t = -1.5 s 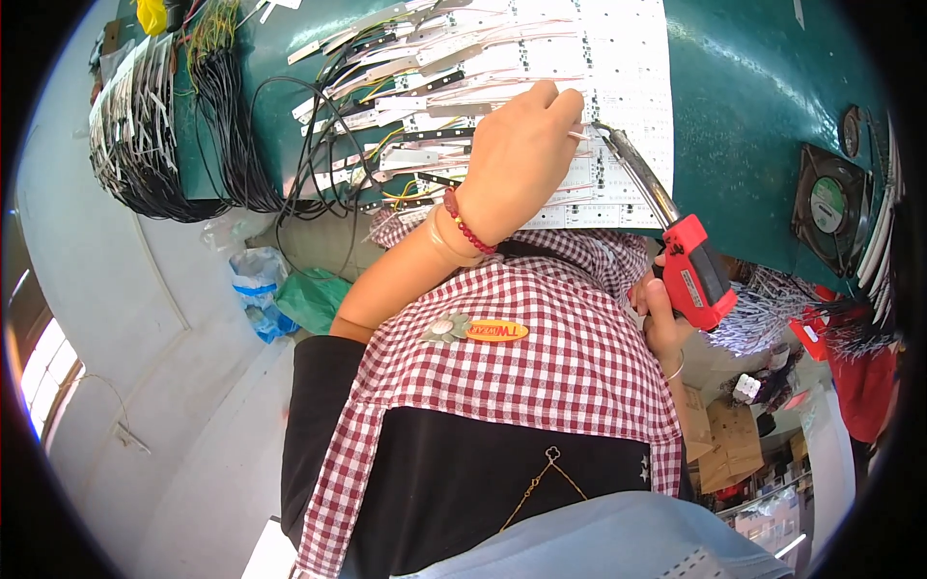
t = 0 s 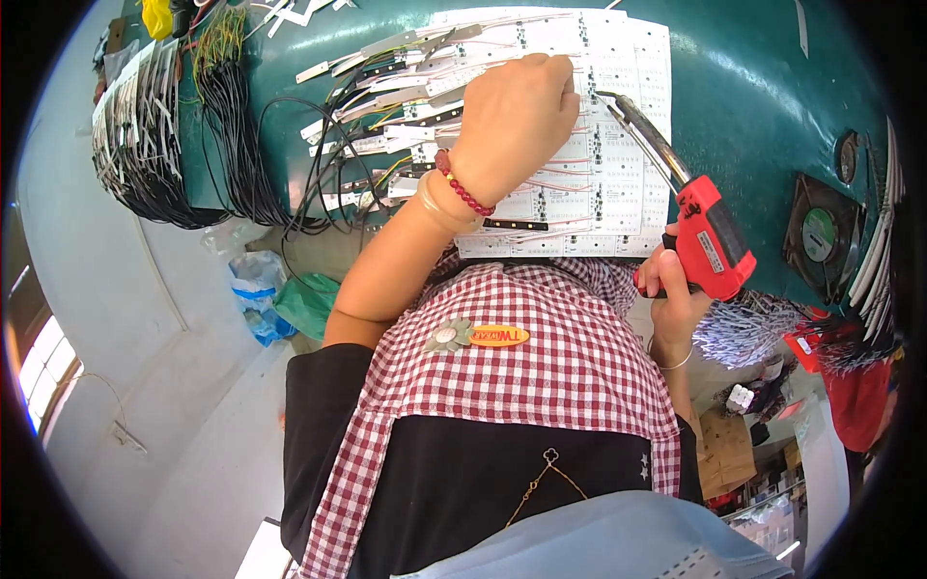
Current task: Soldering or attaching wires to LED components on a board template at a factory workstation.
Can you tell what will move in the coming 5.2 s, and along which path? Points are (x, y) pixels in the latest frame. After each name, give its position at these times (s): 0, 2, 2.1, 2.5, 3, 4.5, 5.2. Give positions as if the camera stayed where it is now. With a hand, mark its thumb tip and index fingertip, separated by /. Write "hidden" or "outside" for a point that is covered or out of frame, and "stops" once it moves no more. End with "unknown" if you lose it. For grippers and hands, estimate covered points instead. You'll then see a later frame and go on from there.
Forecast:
red soldering gun: (704, 224) (703, 230) (703, 230) (692, 219) (697, 222) (724, 233) (762, 271)
left hand: (564, 94)/(554, 94) (545, 100)/(540, 86) (548, 98)/(543, 86) (558, 88)/(551, 85) (568, 97)/(560, 92) (572, 79)/(570, 67) outside
right hand: (666, 250)/(671, 225) (662, 255)/(667, 231) (663, 254)/(667, 230) (654, 248)/(656, 230) (662, 249)/(665, 225) (691, 248)/(690, 215) (729, 280)/(732, 246)

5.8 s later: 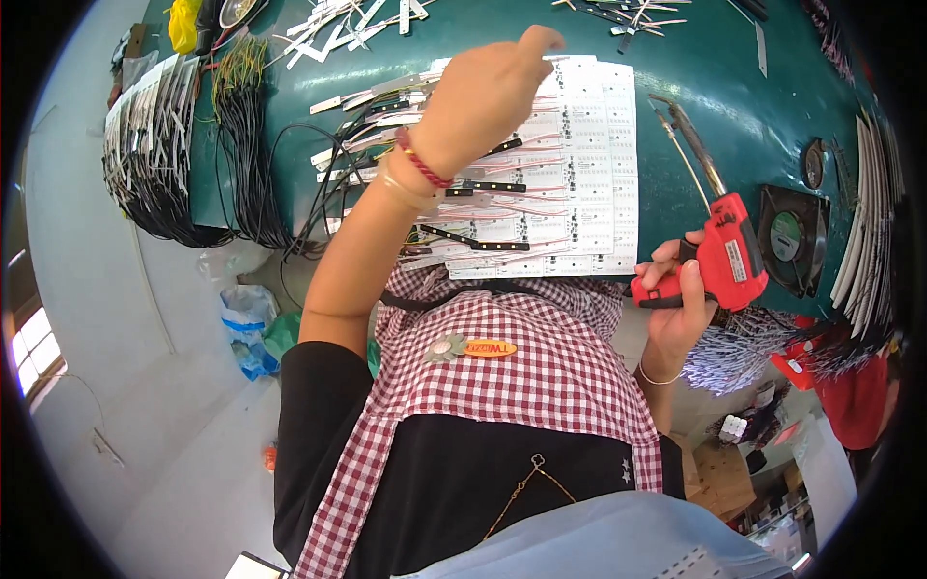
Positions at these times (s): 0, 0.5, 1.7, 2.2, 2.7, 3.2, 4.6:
red soldering gun: (726, 240) (683, 171) (674, 161) (680, 162) (684, 162) (676, 166) hidden
small LED strip with thin leads: (549, 61) hidden (456, 84) (457, 85) (458, 90) (457, 95) (497, 98)
left hand: (545, 74)/(548, 66) (538, 78)/(526, 82) (539, 82)/(534, 88) (540, 82)/(537, 85) (539, 83)/(536, 86) (538, 83)/(536, 85) (464, 66)/(467, 63)
right hand: (693, 261)/(692, 230) (657, 208)/(656, 185) (645, 199)/(646, 204) (655, 195)/(653, 188) (657, 197)/(654, 180) (650, 202)/(647, 191) unknown

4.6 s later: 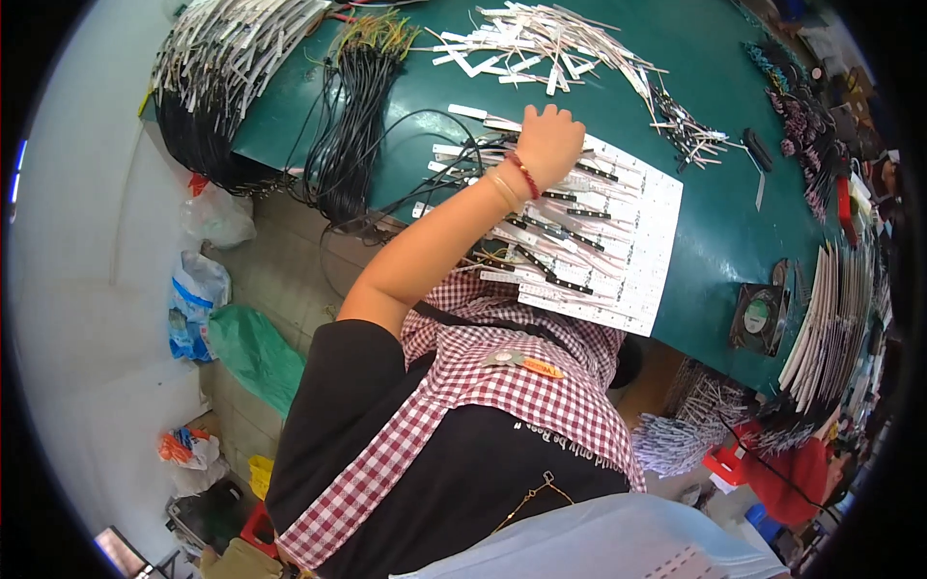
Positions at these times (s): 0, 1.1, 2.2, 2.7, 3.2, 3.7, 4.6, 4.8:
red soldering gun: hidden (816, 412) (711, 238) (705, 230) (703, 258) (687, 251) stops
black cable with yellow wire ends: hidden (335, 137) (493, 180) (464, 202) (441, 182) (448, 189) stops
left hand: (570, 142)/(573, 141) (390, 7)/(401, 26) (648, 243)/(645, 242) (643, 242)/(635, 246) (593, 169)/(582, 168) stops
right hand: (820, 477)/(828, 464) (817, 408)/(820, 381) (657, 256)/(679, 235) (665, 251)/(675, 232) (684, 276)/(684, 263) (668, 272)/(666, 264) stops

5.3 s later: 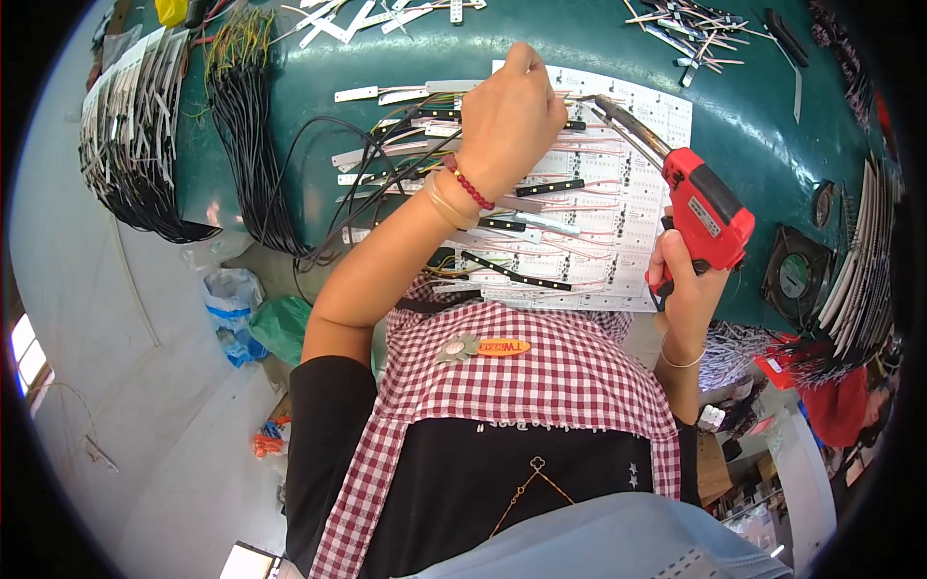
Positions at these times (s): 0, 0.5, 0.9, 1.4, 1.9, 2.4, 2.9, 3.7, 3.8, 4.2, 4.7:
red soldering gun: (701, 197) (700, 200) (693, 200) (684, 204) (683, 205) (688, 207) (728, 210) (688, 208) (689, 210) (712, 211) (765, 238)
right hand: (668, 233)/(667, 217) (667, 233)/(667, 226) (663, 234)/(665, 235) (652, 239)/(662, 233) (650, 241)/(663, 236) (653, 243)/(670, 237) (698, 239)/(702, 205) (657, 243)/(671, 230) (658, 243)/(671, 232) (685, 239)/(687, 214) (740, 256)/(734, 230)

